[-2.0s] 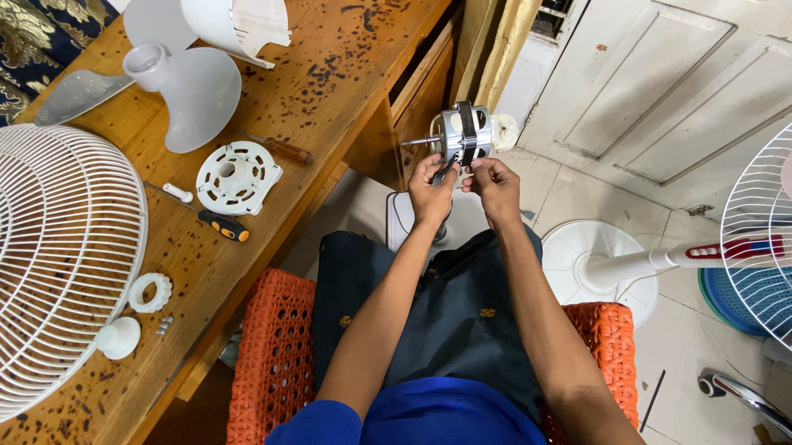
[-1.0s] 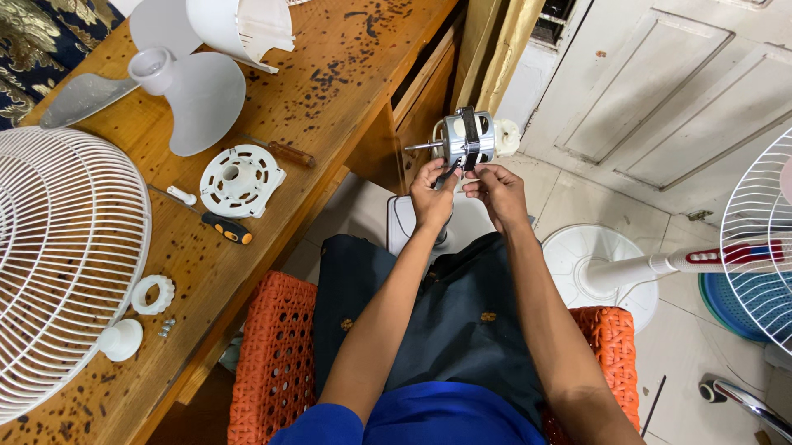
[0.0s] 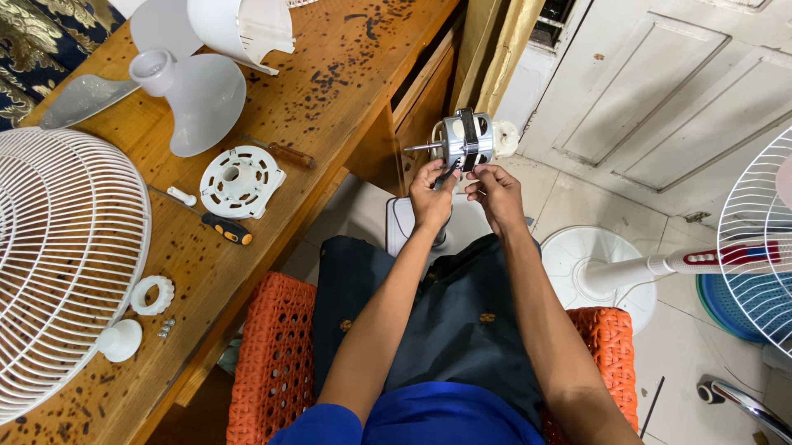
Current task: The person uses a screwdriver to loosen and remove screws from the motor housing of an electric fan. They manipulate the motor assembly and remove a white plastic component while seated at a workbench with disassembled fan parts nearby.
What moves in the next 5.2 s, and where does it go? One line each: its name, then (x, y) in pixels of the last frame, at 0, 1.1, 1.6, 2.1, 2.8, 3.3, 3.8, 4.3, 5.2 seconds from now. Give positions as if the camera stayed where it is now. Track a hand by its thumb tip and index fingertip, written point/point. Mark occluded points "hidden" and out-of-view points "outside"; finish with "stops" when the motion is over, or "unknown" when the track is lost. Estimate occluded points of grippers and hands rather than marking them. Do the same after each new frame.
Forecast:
silver fan motor assembly: (468, 140) (467, 140) (467, 140) (467, 141) (445, 152) (445, 152) (445, 152) (445, 152) (465, 141)
amber-handled screwdriver: (275, 150) (275, 150) (275, 150) (275, 150) (275, 150) (275, 150) (275, 148) (406, 142) (524, 167)
left hand: (457, 173)/(445, 163) (457, 173)/(444, 162) (458, 174)/(445, 163) (457, 175)/(444, 163) (386, 195)/(383, 182) (304, 177)/(293, 159) (300, 180)/(290, 165) (391, 195)/(379, 179) (467, 185)/(441, 159)
right hand: (479, 171)/(473, 170) (486, 183)/(477, 169) (484, 184)/(476, 171) (484, 186)/(473, 180) (400, 217)/(395, 221) (321, 174)/(324, 162) (316, 169)/(310, 149) (436, 150)/(427, 144) (555, 157)/(551, 152)

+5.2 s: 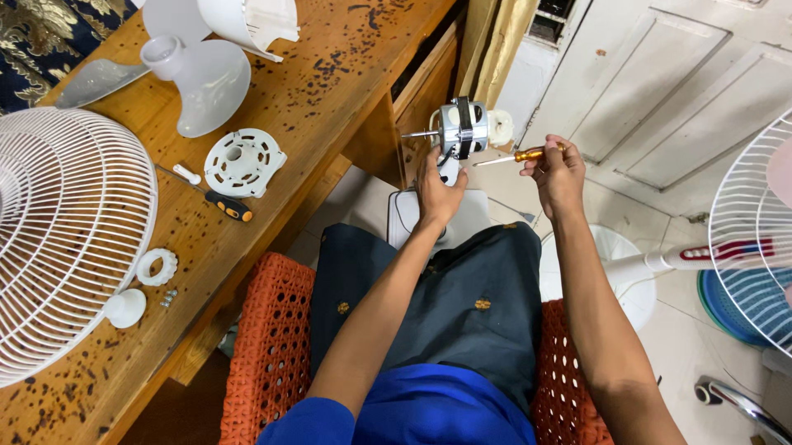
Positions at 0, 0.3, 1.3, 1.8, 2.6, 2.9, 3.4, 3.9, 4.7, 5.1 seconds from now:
left hand: (465, 173)/(441, 147) (475, 172)/(440, 139) (451, 170)/(430, 155) (451, 170)/(432, 154) (447, 166)/(438, 155) stops
right hand: (551, 147)/(547, 142) (554, 147)/(552, 139) (536, 151)/(534, 136) (537, 148)/(529, 148) (534, 152)/(526, 150) (538, 152)/(527, 150) (537, 153)/(533, 152) (538, 152)/(530, 145) (525, 158)/(521, 151) (526, 156)/(521, 163)

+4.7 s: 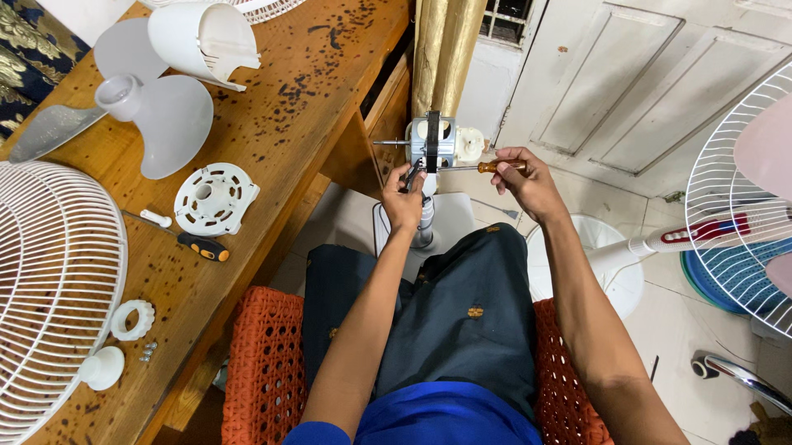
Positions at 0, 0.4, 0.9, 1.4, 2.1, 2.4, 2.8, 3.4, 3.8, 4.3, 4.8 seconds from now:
amber-handled screwdriver: (485, 167) (484, 168) (482, 177) (484, 180) (479, 180) (480, 181) (482, 179) (486, 180) (512, 174) (523, 120) (491, 141)
left hand: (424, 175)/(410, 166) (423, 174)/(410, 171) (420, 175)/(408, 174) (422, 176)/(405, 173) (418, 169)/(406, 160) (420, 170)/(405, 165) (422, 175)/(409, 169) (427, 173)/(414, 169) (428, 172)/(414, 166) (470, 164)/(419, 126) (438, 166)/(409, 121)
right hand: (499, 164)/(495, 156) (500, 161)/(496, 169) (485, 185)/(482, 174) (488, 182)/(485, 179) (480, 188)/(478, 178) (475, 187)/(476, 179) (478, 184)/(476, 178) (482, 184)/(482, 182) (517, 170)/(512, 180) (506, 122)/(504, 126) (462, 158)/(469, 151)

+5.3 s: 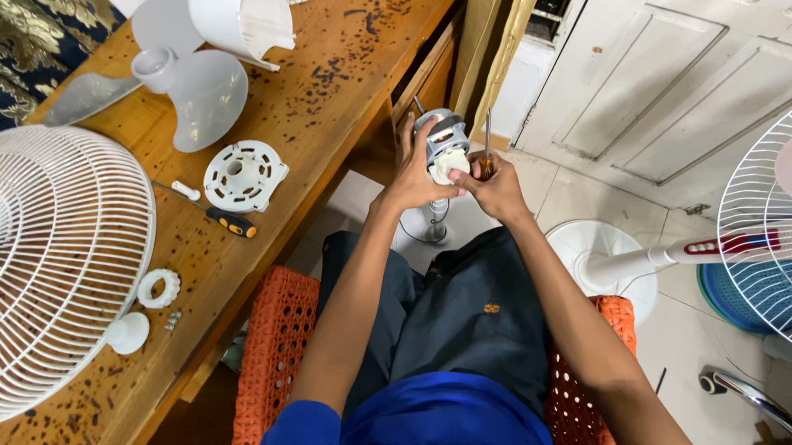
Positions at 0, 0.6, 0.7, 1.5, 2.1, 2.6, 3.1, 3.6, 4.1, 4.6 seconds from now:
amber-handled screwdriver: (486, 161) (491, 162) (493, 168) stops
left hand: (461, 196)/(432, 118) (470, 172)/(432, 109) (473, 172)/(439, 109) (472, 175)/(449, 107) (473, 175)/(450, 105) (473, 177)/(450, 108) (478, 179)/(451, 111) (473, 183)/(464, 114) stops
right hand: (452, 175)/(467, 166) (494, 172)/(492, 163) (494, 177)/(494, 166) (493, 179)/(492, 163) (494, 179)/(489, 162) (483, 176)/(494, 172) (493, 184)/(502, 178) (486, 171)/(485, 184) (485, 176)/(493, 169) (491, 180)/(499, 167)

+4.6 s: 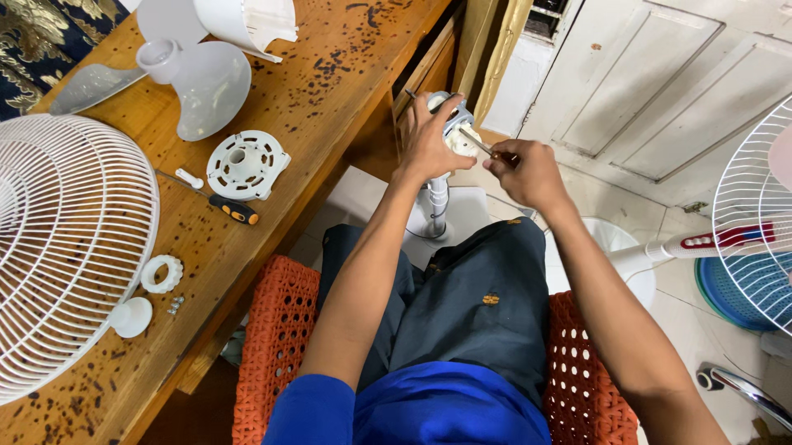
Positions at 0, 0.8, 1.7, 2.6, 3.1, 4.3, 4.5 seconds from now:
right hand: (486, 161)/(494, 149) (496, 157)/(504, 151) (507, 158)/(520, 141) (506, 160)/(523, 142) (525, 146)/(508, 173) (513, 147)/(521, 137) (501, 153)/(517, 128)

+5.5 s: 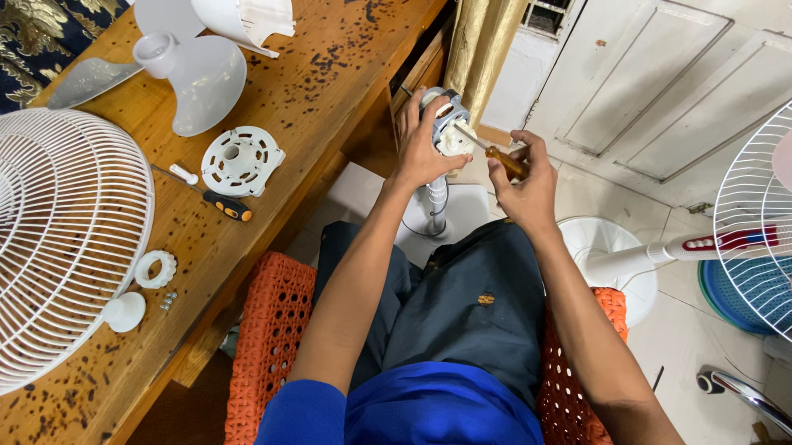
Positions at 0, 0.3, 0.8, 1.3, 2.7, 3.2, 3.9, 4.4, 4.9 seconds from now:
left hand: (467, 160)/(445, 97) (467, 160)/(446, 96) (469, 158)/(449, 96) (472, 158)/(444, 105) (475, 160)/(449, 105) (474, 160)/(451, 110) stops
right hand: (493, 156)/(513, 131) (486, 158)/(510, 132) (502, 160)/(519, 141) (497, 156)/(518, 135) (501, 159)/(519, 146) (517, 151)/(520, 145) (500, 159)/(514, 137) (510, 157)/(515, 146) (500, 172)/(512, 153)

